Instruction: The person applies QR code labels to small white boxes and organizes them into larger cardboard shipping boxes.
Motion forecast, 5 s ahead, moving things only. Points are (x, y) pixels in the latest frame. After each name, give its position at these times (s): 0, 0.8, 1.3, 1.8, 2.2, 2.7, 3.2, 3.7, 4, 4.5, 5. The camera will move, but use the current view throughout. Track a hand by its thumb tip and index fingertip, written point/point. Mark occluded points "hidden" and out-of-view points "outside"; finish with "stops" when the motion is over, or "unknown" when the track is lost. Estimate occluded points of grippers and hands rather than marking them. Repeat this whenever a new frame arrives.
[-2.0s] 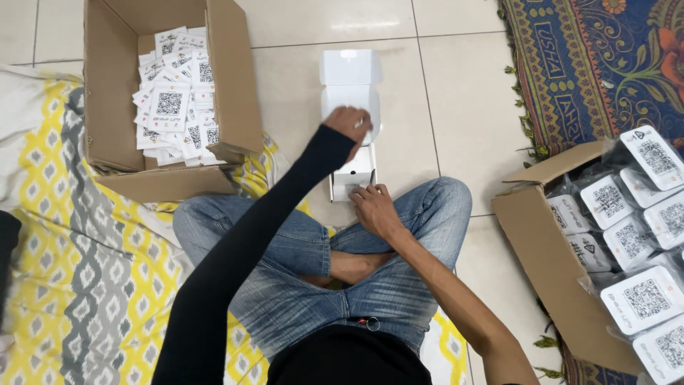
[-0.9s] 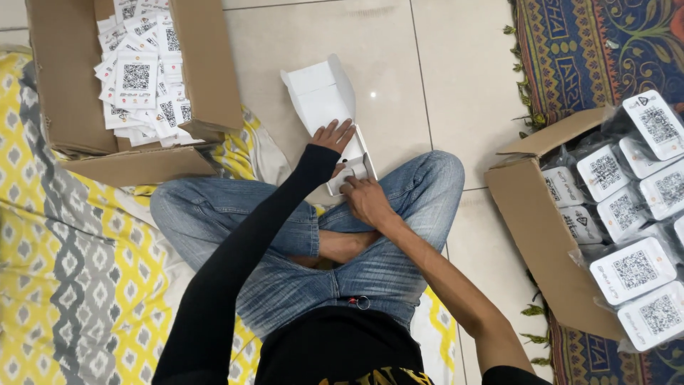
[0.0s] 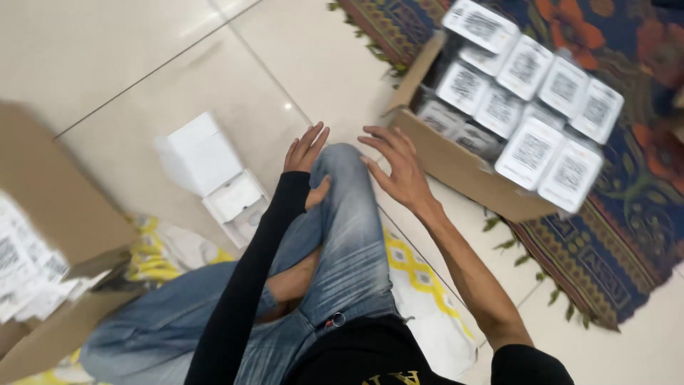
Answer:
cardboard carton of QR devices: (502, 118) (464, 102) (413, 74) stops
plastic-wrapped white QR device: (530, 153) (530, 153) (530, 153) (406, 73) (352, 60) (265, 244) (240, 213) (239, 205) (231, 225) (223, 215) (223, 215)
QR code label card: outside outside outside outside outside outside outside outside outside (22, 253) (75, 256)
left hand: (326, 179)/(327, 130) (386, 118)/(391, 116) (329, 62)/(338, 57) (379, 102)/(367, 82) (336, 101)/(305, 69) (256, 237)/(242, 218) (259, 243)/(213, 200) (253, 238)/(227, 207) (202, 251)/(172, 224) (60, 264)/(12, 273) (76, 287)/(76, 283)
right hand: (364, 162)/(361, 140) (551, 161)/(531, 157) (472, 140)/(470, 128) (444, 77)/(456, 56) (374, 91)/(373, 60) (265, 212)/(255, 194) (273, 236)/(247, 199) (277, 221)/(264, 207) (205, 231)/(194, 222) (77, 274)/(45, 261) (81, 262)/(82, 242)

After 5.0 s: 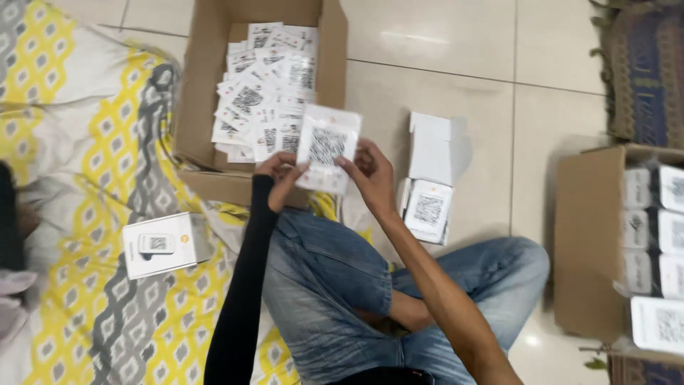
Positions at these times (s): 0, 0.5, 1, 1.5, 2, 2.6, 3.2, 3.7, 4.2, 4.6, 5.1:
white product box: (430, 190) (430, 190) (424, 195) (435, 209) (436, 211) (434, 219) (424, 206) (417, 206) (419, 184) (426, 166) outside
QR code label card: (328, 149) (420, 208) (412, 223) (412, 223) (412, 223) hidden hidden hidden hidden hidden hidden
left hand: (304, 166)/(301, 162) (408, 203)/(400, 205) (413, 173)/(401, 147) (416, 205)/(412, 170) (419, 223)/(413, 172) (401, 228)/(417, 199) (381, 211)/(408, 196) (393, 241)/(386, 215) (390, 211)/(397, 178) (401, 214)/(404, 206) (414, 166)/(432, 124)
right hand: (340, 160)/(347, 146) (433, 213)/(445, 216) (439, 181)/(457, 162) (447, 221)/(453, 180) (430, 230)/(451, 182) (433, 229)/(441, 192) (450, 218)/(436, 191) (429, 233)/(437, 216) (425, 216)/(429, 189) (416, 214)/(420, 212) (410, 191)/(420, 151)

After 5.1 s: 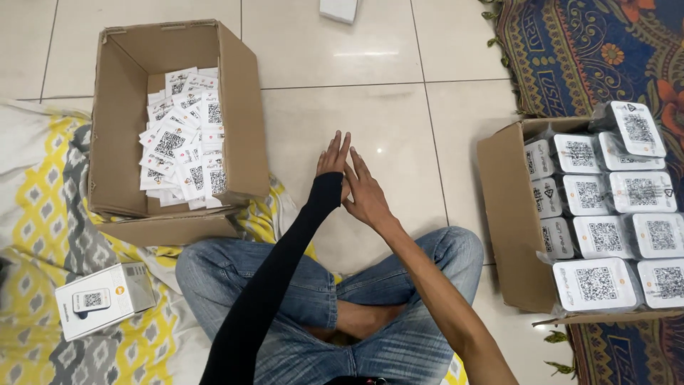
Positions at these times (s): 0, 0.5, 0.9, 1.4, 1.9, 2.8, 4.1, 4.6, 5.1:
white product box: (103, 299) (103, 299) (110, 284) (103, 290) (294, 205) (359, 217) (358, 203) (353, 196) (351, 210)
left hand: (343, 177)/(347, 135) (163, 265)/(117, 243) (98, 319)/(69, 317) (94, 329)/(95, 324) (269, 236)/(269, 218) (350, 257)/(354, 253) (350, 186)/(347, 175) (352, 220)/(355, 176) (347, 227)/(356, 192)
right hand: (344, 201)/(344, 161) (190, 257)/(172, 220) (152, 309)/(141, 270) (138, 301)/(133, 265) (320, 215)/(343, 176) (383, 216)/(383, 206) (357, 237)/(349, 213) (355, 247)/(349, 233) (350, 263)/(354, 226)

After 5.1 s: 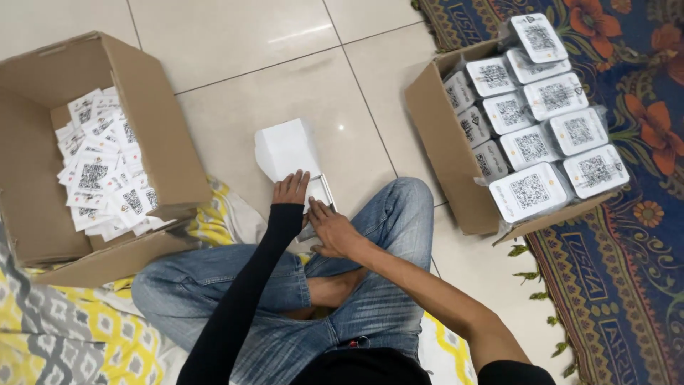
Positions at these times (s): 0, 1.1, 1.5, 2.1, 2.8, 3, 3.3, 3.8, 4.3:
plastic-wrapped white QR device: (529, 191) (490, 200) (343, 294) (326, 315) (302, 209) (305, 212) (305, 213) (282, 216) (282, 216)
QR code label card: (134, 202) (134, 202) (134, 202) (134, 202) (134, 202) (134, 202) (134, 202) (134, 202) (153, 197)
left hand: (307, 211)/(306, 173) (465, 213)/(453, 187) (335, 270)/(335, 257) (325, 358)/(304, 290) (293, 236)/(289, 201) (296, 236)/(292, 202) (303, 237)/(296, 201) (130, 198)/(122, 188) (148, 202)/(118, 190)
right hand: (316, 246)/(311, 209) (510, 194)/(514, 176) (355, 270)/(348, 248) (349, 357)/(335, 283) (332, 234)/(311, 204) (335, 234)/(314, 209) (330, 233)/(317, 208) (142, 207)/(125, 201) (171, 212)/(157, 197)

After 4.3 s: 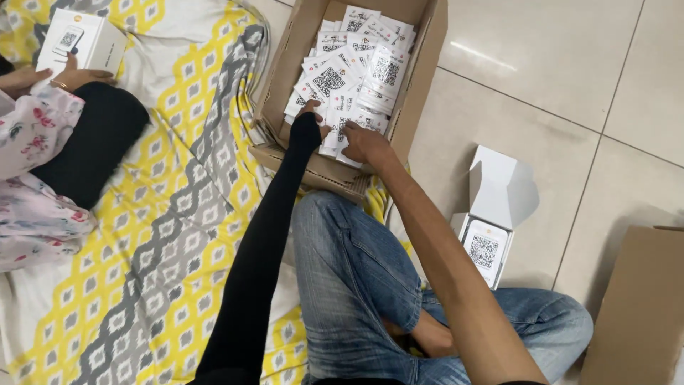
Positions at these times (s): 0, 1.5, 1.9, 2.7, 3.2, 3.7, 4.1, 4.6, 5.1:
white product box: (488, 228) (488, 228) (491, 224) (501, 262) (503, 271) (491, 242) (475, 245) (475, 246) (484, 238)
QR code label card: (340, 129) (455, 233) (450, 238) (450, 238) hidden hidden hidden hidden hidden
left hand: (330, 129)/(319, 104) (451, 221)/(442, 217) (475, 196)/(467, 171) (473, 242)/(472, 201) (463, 282)/(478, 215) (443, 248)/(459, 236) (431, 259)/(434, 226) (435, 254)/(426, 235) (434, 250)/(453, 214)
right hand: (347, 154)/(344, 132) (485, 240)/(490, 245) (509, 205)/(527, 191) (500, 255)/(520, 227) (475, 291)/(526, 237) (483, 271)/(490, 242) (470, 271)/(482, 247) (465, 278)/(476, 258) (468, 273)/(489, 238)

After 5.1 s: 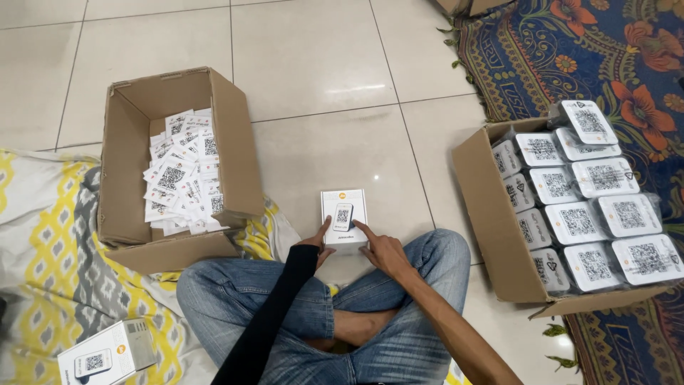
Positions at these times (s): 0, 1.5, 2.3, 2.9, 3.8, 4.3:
white product box: (105, 356) (108, 333) (235, 233) (335, 222) (344, 226) (342, 218)
left hand: (333, 253)/(327, 216) (90, 355)/(65, 360) (237, 270)/(243, 266) (333, 245)/(334, 247) (331, 266)/(332, 248) (339, 222)/(336, 216)
right hand: (363, 254)/(359, 218) (170, 354)/(144, 315) (262, 289)/(268, 217) (354, 229)/(358, 215) (365, 225)/(364, 220) (360, 273)/(357, 255)

